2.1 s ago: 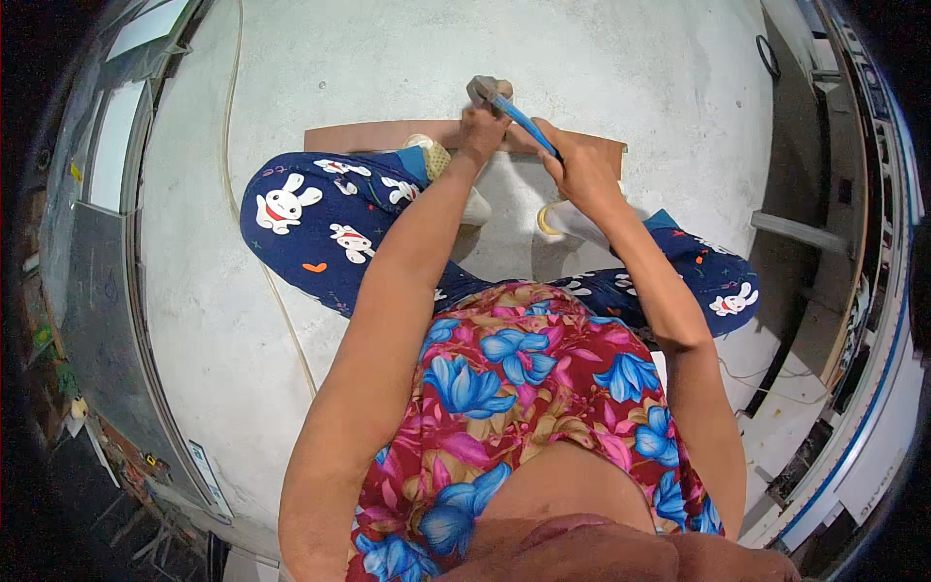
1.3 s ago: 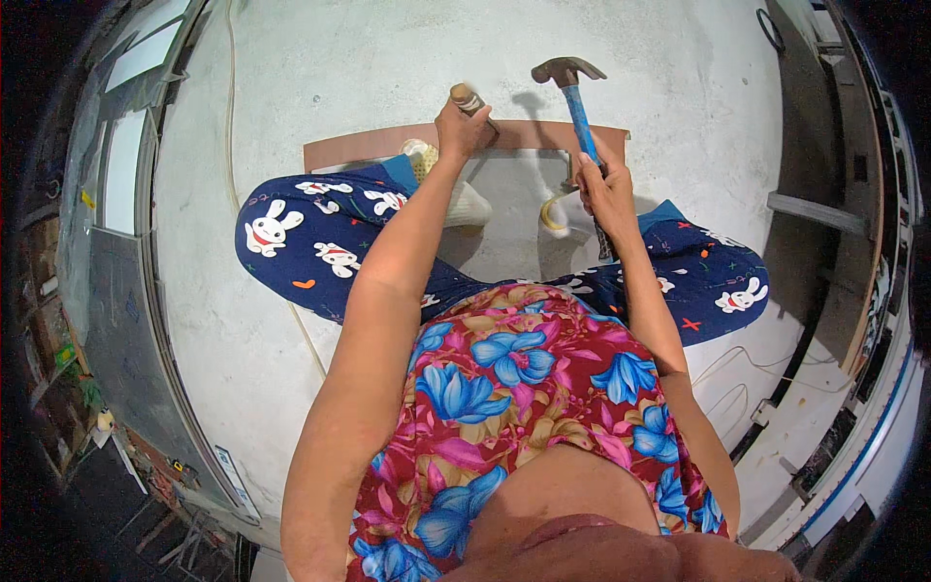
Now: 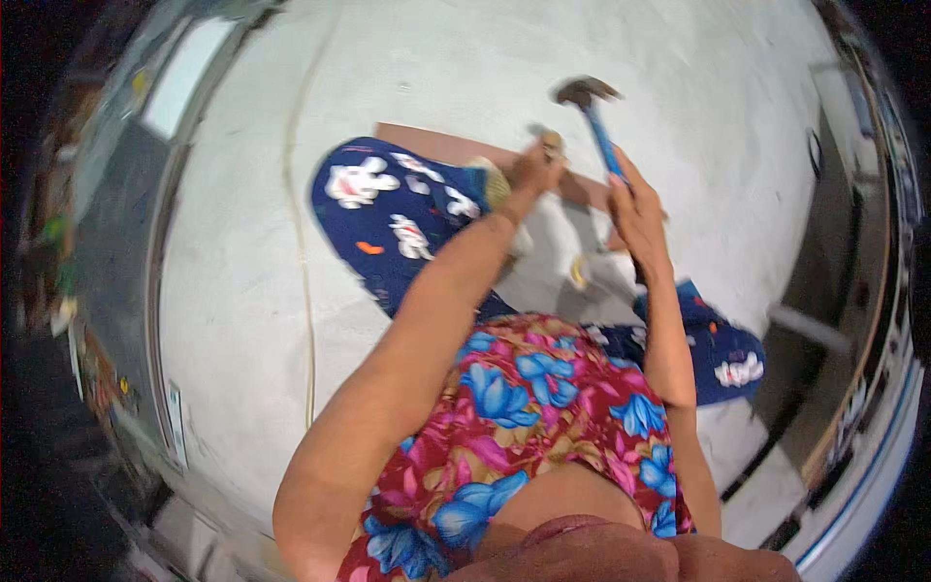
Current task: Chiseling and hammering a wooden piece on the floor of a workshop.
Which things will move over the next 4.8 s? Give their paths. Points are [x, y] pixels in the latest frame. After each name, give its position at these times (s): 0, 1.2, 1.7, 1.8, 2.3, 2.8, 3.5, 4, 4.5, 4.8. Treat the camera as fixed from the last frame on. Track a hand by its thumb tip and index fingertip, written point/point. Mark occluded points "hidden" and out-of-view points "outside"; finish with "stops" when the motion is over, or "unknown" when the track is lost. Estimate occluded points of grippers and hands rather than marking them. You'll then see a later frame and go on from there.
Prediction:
claw hammer with blue and black handle: [611, 162] [609, 195] [608, 198] [608, 197] [609, 198] [607, 202] stops
left hand: [553, 158]/[538, 144] [571, 169]/[556, 143] [570, 169]/[559, 145] [569, 168]/[558, 144] [570, 168]/[555, 145] [565, 163]/[548, 139] stops
right hand: [602, 176]/[601, 146] [610, 184]/[606, 188] [609, 187]/[606, 194] [609, 187]/[606, 194] [609, 189]/[605, 193] [610, 192]/[606, 196] [608, 195]/[604, 188] stops

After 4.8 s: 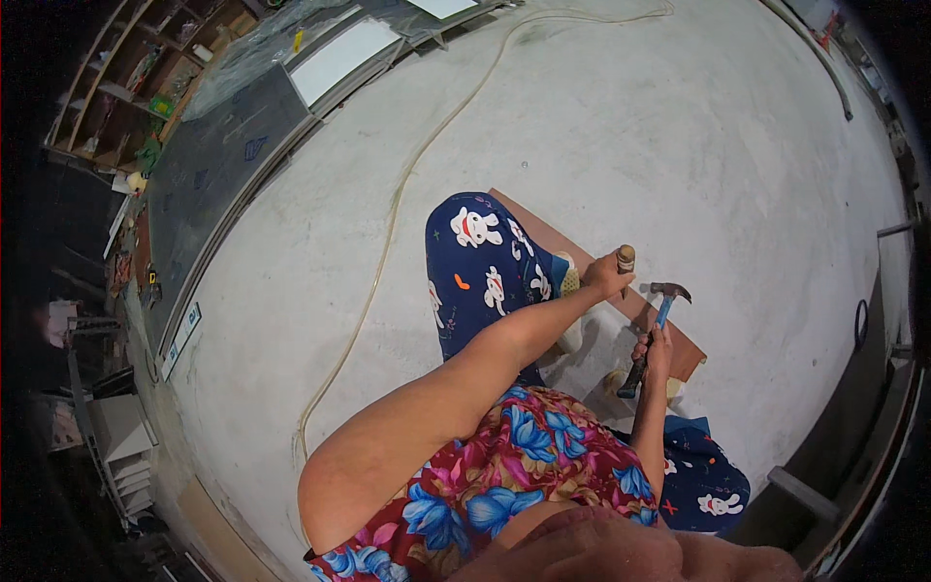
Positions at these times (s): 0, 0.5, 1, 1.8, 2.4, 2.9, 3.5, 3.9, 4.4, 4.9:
claw hammer with blue and black handle: [653, 332] [654, 333] [654, 335] [653, 349] [647, 354] [650, 351] [666, 314] [664, 312] [684, 325] [641, 341]
wooden-handled chisel: [624, 268] [617, 262] [616, 265] [611, 253] [610, 257] [623, 265] stops
left hand: [631, 276]/[624, 259] [626, 271]/[619, 258] [624, 267]/[617, 260] [617, 258]/[613, 251] [619, 265]/[616, 258] [631, 272]/[621, 263] [635, 279]/[628, 268] [637, 280]/[631, 271] [634, 279]/[627, 264] [623, 268]/[615, 254]
right hand: [656, 323]/[654, 318] [655, 325]/[653, 318] [656, 326]/[655, 320] [654, 340]/[656, 333] [649, 344]/[649, 341] [651, 340]/[650, 337] [659, 317]/[680, 292] [654, 318]/[672, 289] [677, 326]/[685, 307] [631, 331]/[629, 331]

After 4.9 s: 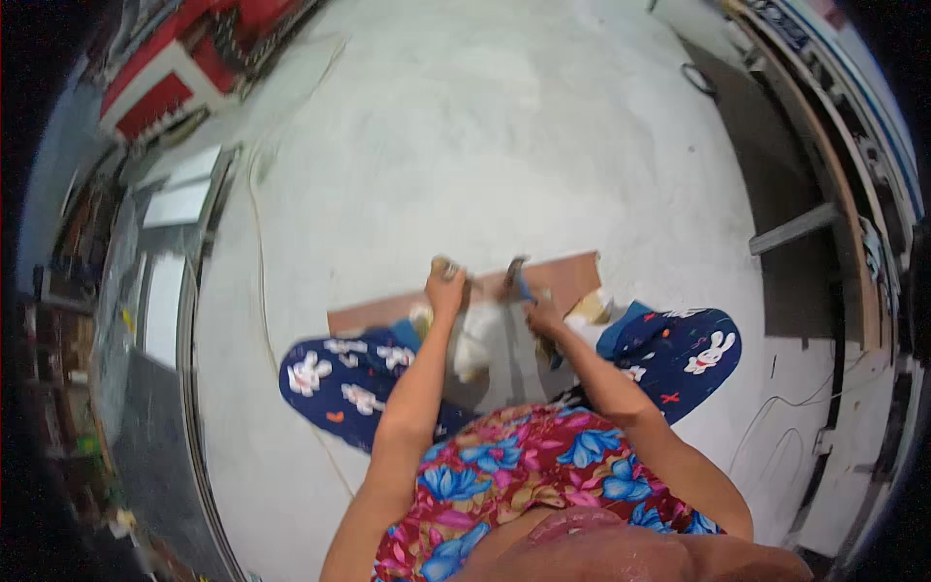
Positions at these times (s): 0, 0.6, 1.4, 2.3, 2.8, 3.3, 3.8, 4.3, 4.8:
left hand: [454, 275]/[439, 271] [457, 275]/[445, 273] [463, 273]/[452, 274] [462, 276]/[451, 273] [466, 276]/[454, 271] [470, 275]/[457, 270] stops
right hand: [515, 304]/[515, 305] [511, 314]/[512, 316] [513, 325]/[516, 334] stops

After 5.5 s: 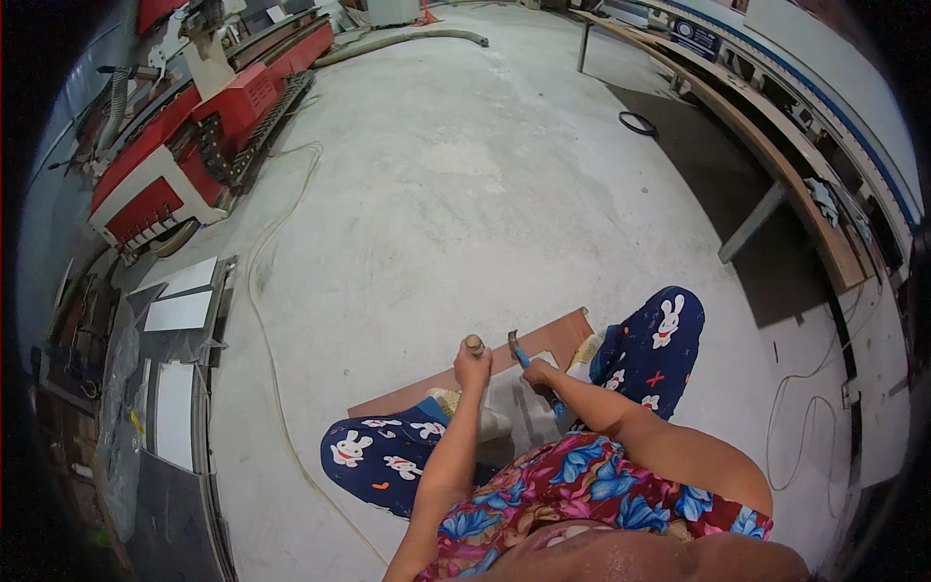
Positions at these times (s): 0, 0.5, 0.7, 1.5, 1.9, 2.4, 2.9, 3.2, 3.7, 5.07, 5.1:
claw hammer with blue and black handle: [528, 367] [514, 356] [508, 337] [508, 356] [517, 351] [511, 355] [531, 248] [600, 187] [514, 339] [533, 355] [513, 363]
wooden-handled chisel: [476, 349] [465, 355] [464, 346] [471, 351] [467, 348] [460, 356] [461, 356] [461, 354] [458, 356] [475, 344] [455, 355]
left hand: [487, 350]/[473, 342] [475, 359]/[460, 351] [480, 340]/[466, 331] [480, 351]/[465, 344] [478, 349]/[463, 345] [472, 354]/[458, 351] [473, 356]/[458, 353] [473, 354]/[460, 352] [469, 356]/[456, 356] [476, 351]/[465, 350] [466, 356]/[455, 355]
right hand: [527, 382]/[535, 383] [507, 357]/[514, 366] [506, 337]/[511, 344] [499, 358]/[502, 366] [509, 357]/[510, 363] [502, 359]/[506, 364] [519, 252]/[520, 258] [580, 181]/[574, 187] [499, 343]/[499, 347] [510, 375]/[512, 378] [502, 377]/[503, 381]

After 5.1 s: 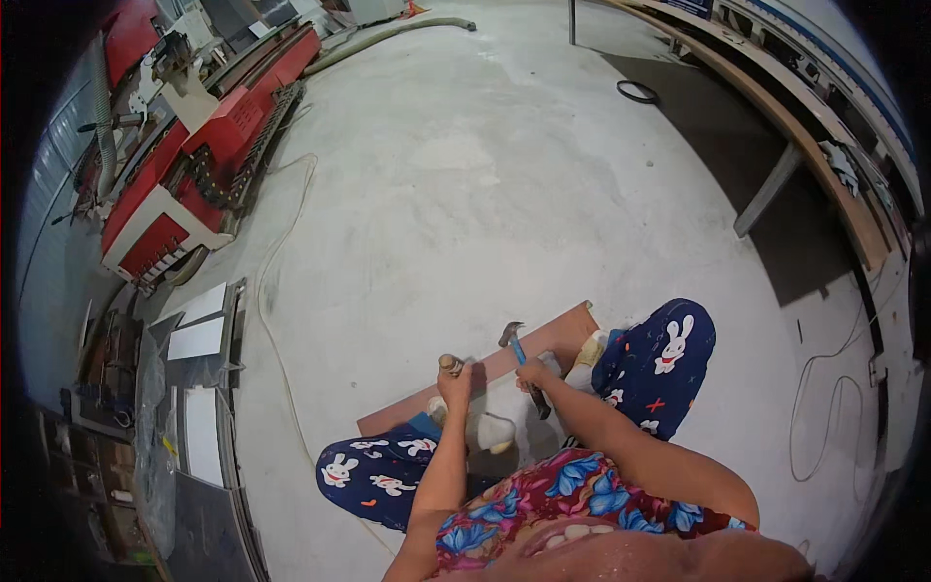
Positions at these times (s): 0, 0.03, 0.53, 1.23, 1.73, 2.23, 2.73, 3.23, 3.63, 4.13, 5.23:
claw hammer with blue and black handle: [524, 364] [504, 374] [515, 366] [496, 334] [507, 275] [501, 304] [491, 332] [504, 329] [504, 327] [471, 360] [483, 373]
wooden-handled chisel: [455, 367] [437, 381] [449, 374] [439, 380] [443, 376] [434, 375] [441, 375] [445, 378] [448, 375] stops
right hand: [504, 386]/[506, 389] [495, 390]/[497, 394] [502, 378]/[509, 381] [489, 343]/[493, 347] [491, 279]/[490, 292] [489, 301]/[487, 298] [481, 335]/[475, 332] [492, 330]/[487, 328] [492, 327]/[487, 325] [465, 365]/[449, 342] [481, 381]/[472, 363]

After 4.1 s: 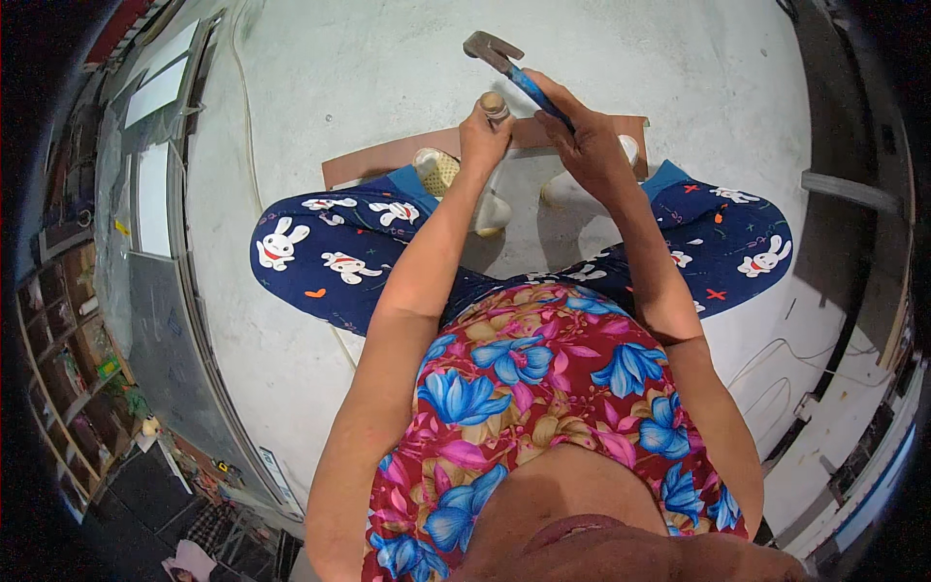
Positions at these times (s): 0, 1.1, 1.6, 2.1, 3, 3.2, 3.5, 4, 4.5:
claw hammer with blue and black handle: [557, 115] [551, 136] outside hidden hidden hidden hidden hidden hidden
wooden-handled chisel: [496, 113] [501, 115] [504, 121] [511, 127] [512, 132] [518, 133] [516, 134] [514, 134] [508, 130]
left hand: [512, 119]/[497, 103] [518, 122]/[503, 110] [518, 128]/[505, 111] [530, 129]/[521, 115] [525, 141]/[514, 123] [529, 141]/[520, 124] [527, 144]/[518, 127] [526, 141]/[515, 122] [523, 134]/[510, 115]
right hand: [543, 117]/[538, 75] [544, 145]/[541, 116] outside unknown

